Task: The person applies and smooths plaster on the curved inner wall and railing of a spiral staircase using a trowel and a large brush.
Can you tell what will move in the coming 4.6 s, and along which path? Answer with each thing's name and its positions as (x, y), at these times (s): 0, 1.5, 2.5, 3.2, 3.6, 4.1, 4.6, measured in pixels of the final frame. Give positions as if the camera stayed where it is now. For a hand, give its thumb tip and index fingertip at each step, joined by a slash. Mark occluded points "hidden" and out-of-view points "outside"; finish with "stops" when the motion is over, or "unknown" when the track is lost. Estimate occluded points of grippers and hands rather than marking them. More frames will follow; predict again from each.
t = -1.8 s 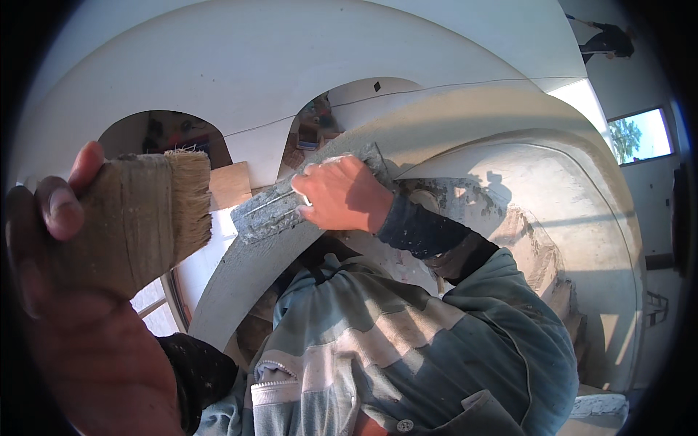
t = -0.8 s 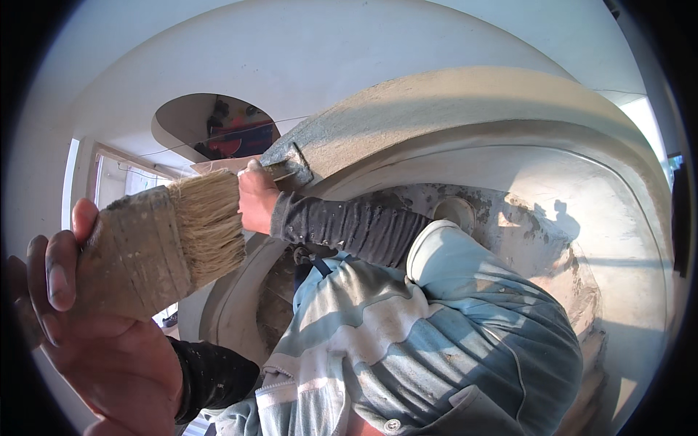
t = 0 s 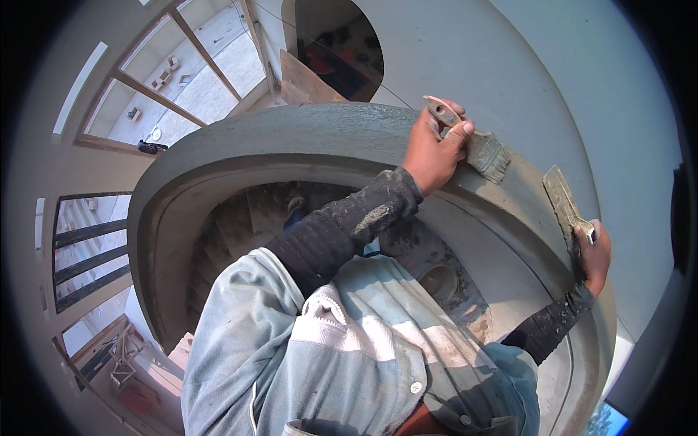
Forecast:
rectangular metal finishing trowel: (568, 216) (392, 129) (516, 174) (215, 96) (227, 118) (308, 104) (312, 65)
wide wooden-handled brush: (473, 144) (221, 131) (143, 163) (124, 206) (218, 296) (295, 329) (245, 284)
left hand: (470, 120)/(460, 112) (203, 128)/(201, 130) (119, 182)/(127, 177) (105, 231)/(109, 227) (204, 304)/(206, 308) (281, 334)/(280, 338) (235, 286)/(234, 289)
right hand: (579, 227)/(590, 227) (411, 140)/(440, 128) (529, 189)/(545, 188) (220, 88)/(246, 73) (215, 108)/(231, 107) (282, 101)/(296, 104) (305, 55)/(318, 46)

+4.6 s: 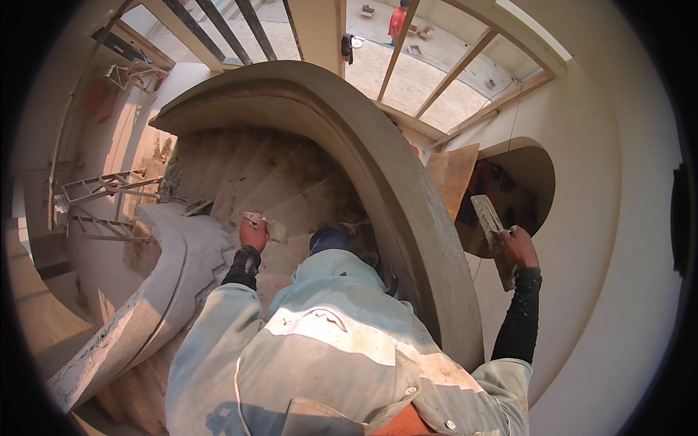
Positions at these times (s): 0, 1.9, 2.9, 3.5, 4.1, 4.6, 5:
rectangular metal finishing trowel: (494, 238) (340, 84) (444, 223) (371, 123) (416, 173) (345, 86) (429, 170)
wide wooden-handled brush: (269, 228) hidden (296, 93) (323, 66) (361, 101) (283, 66) (246, 111)
left hand: (263, 219)/(259, 217) (225, 224)/(221, 225) (277, 79)/(280, 82) (306, 52)/(310, 56) (354, 88)/(353, 88) (266, 62)/(268, 64) (233, 106)/(232, 109)
right hand: (503, 231)/(511, 236) (342, 84)/(345, 86) (450, 233)/(451, 237) (373, 127)/(383, 133) (424, 181)/(434, 188) (340, 84)/(344, 88) (438, 173)/(445, 182)

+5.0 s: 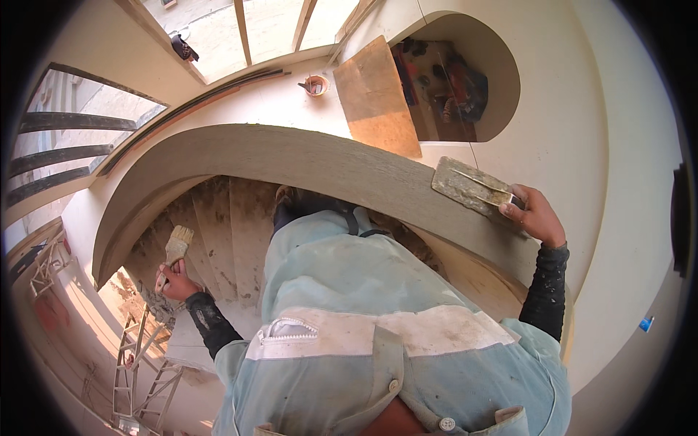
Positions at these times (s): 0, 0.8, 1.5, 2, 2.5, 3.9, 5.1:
rectangular metal finishing trowel: (480, 192) (447, 174) (376, 112) (325, 124) (240, 114) (558, 274) (558, 295)
wide wooden-handled brush: (176, 250) (238, 298) (250, 312) (270, 316) (298, 328) (217, 234) (235, 312)
left hand: (161, 264)/(163, 263) (222, 304)/(220, 306) (236, 322)/(235, 323) (259, 325)/(257, 327) (286, 338)/(285, 341) (204, 232)/(195, 229) (223, 306)/(218, 307)
right hand: (500, 201)/(503, 198) (462, 155)/(475, 172) (388, 89)/(392, 104) (328, 100)/(347, 111) (233, 98)/(251, 104) (563, 282)/(566, 280) (559, 308)/(560, 304)

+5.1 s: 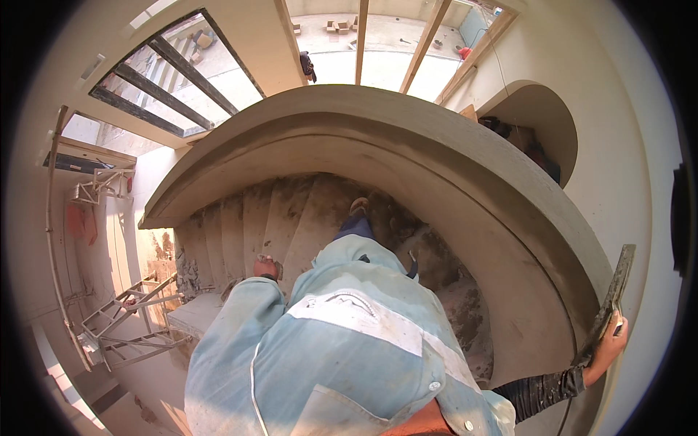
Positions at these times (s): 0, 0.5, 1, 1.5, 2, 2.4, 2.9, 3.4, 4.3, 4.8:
rectangular metal finishing trowel: (612, 300) (556, 197) (433, 102) (313, 94) (318, 102) (393, 96) (460, 224) (442, 289) (418, 349) (363, 345)
wide wooden-handled brush: (274, 268) (293, 209) (262, 275) (318, 344) (297, 327) (275, 283) (264, 295) (270, 219) (345, 189) (386, 204)
left hand: (266, 255)/(260, 256) (288, 201)/(285, 202) (256, 272)/(255, 274) (302, 344)/(301, 348) (283, 330)/(278, 331) (264, 288)/(262, 289) (263, 289)/(259, 293) (273, 218)/(270, 221) (354, 185)/(340, 192) (393, 191)/(383, 186)
right hand: (614, 311)/(614, 315) (569, 211)/(581, 213) (441, 102)/(458, 101) (322, 93)/(327, 96) (306, 104)/(308, 107) (403, 97)/(412, 95) (475, 225)/(479, 226) (437, 304)/(440, 307) (419, 349)/(418, 350) (357, 348)/(354, 347)

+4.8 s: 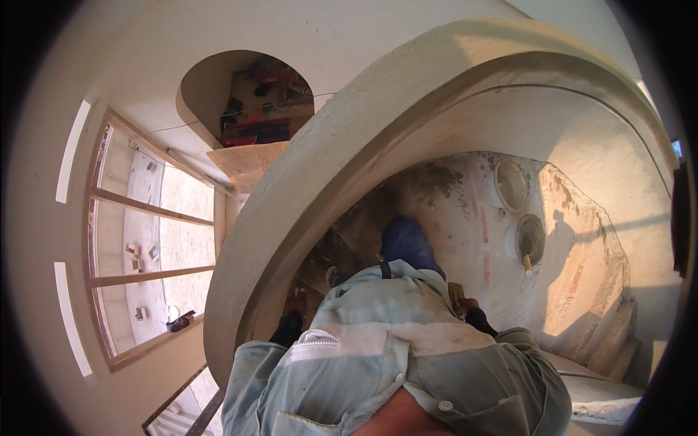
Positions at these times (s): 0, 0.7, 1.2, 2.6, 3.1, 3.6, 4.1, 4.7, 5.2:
rectangular metal finishing trowel: (456, 298) (497, 278) (591, 150) (586, 13) (522, 41) (420, 32) (387, 137) (429, 124) (476, 98)
wide wooden-handled brush: (316, 308) (332, 264) (594, 145) (357, 117) (383, 148) (352, 191) (371, 191) (370, 191) (400, 214)
left hand: (305, 287)/(301, 289) (361, 256)/(344, 263) unknown
right hand: (458, 306)/(457, 305) (507, 267)/(509, 278) (607, 157)/(604, 168) unknown

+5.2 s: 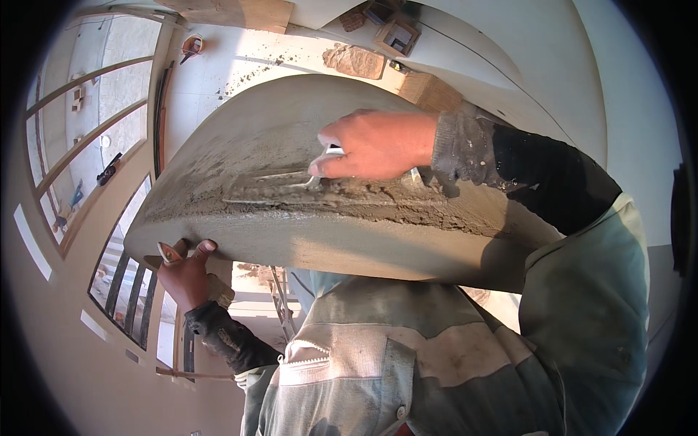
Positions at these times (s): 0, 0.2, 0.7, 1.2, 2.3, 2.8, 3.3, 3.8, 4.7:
rectangular metal finishing trowel: (333, 187) (423, 158) (493, 177) (627, 334) (398, 236) (394, 191) stops
wide wooden-handled brush: (202, 278) (194, 273) (186, 271) hidden (381, 193) (385, 172) stops
pointed trowel with wooden handle: (377, 235) (377, 235) (377, 235) (377, 235) (377, 235) (377, 235) (380, 235) (375, 230) (453, 273)
left hand: (208, 242)/(184, 244) (206, 239)/(183, 238) (196, 234)/(181, 241) (177, 200)/(154, 197) (402, 219)/(400, 209) (380, 193)/(375, 179) (260, 219)/(241, 222) (298, 251)/(280, 244) (265, 254)/(249, 248)
right hand: (323, 165)/(353, 147) (429, 145)/(450, 146) (504, 172)/(510, 154) (618, 343)/(615, 339) (403, 254)/(403, 255) (405, 214)/(408, 215) (369, 245)/(370, 246) (369, 236)/(365, 236) (446, 297)/(445, 298)

